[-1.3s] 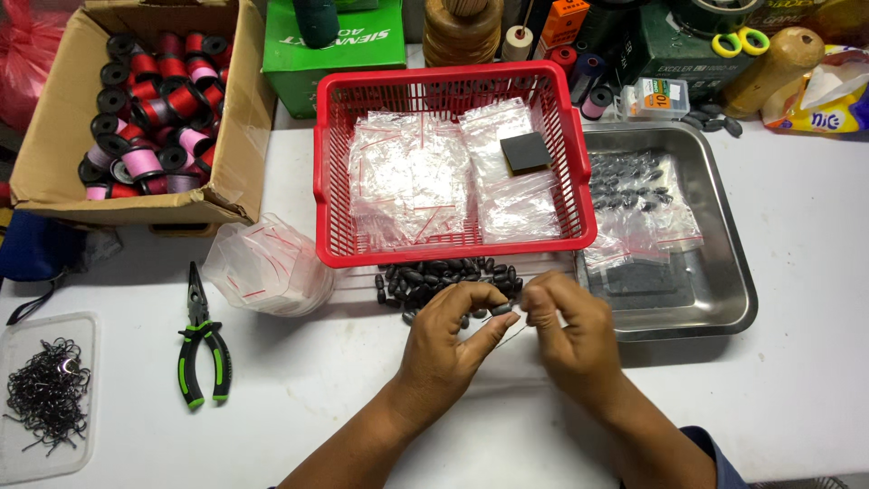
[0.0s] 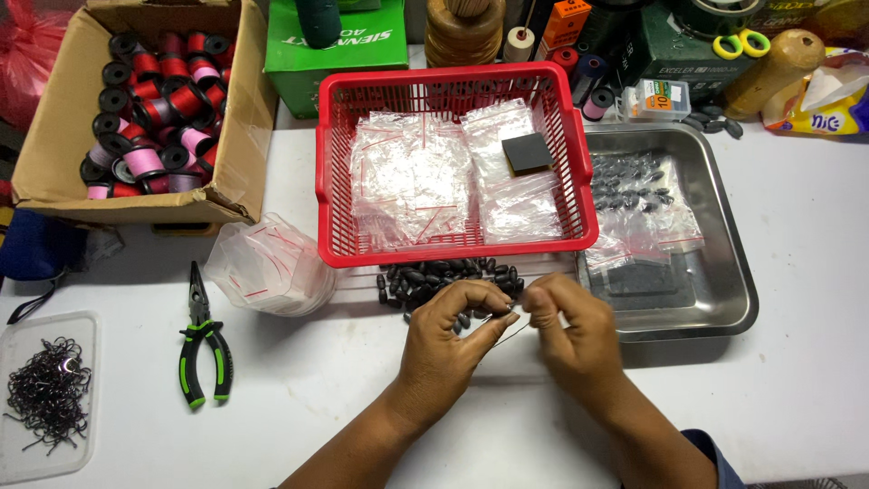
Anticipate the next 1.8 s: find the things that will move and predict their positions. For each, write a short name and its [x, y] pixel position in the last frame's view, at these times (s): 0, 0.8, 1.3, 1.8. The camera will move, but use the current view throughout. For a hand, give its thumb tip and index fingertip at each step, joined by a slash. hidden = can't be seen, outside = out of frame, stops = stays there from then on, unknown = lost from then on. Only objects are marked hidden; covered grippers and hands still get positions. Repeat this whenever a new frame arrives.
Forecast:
left hand: [512, 316]/[501, 308] [512, 314]/[508, 308] [504, 307]/[509, 331] [510, 313]/[508, 323]

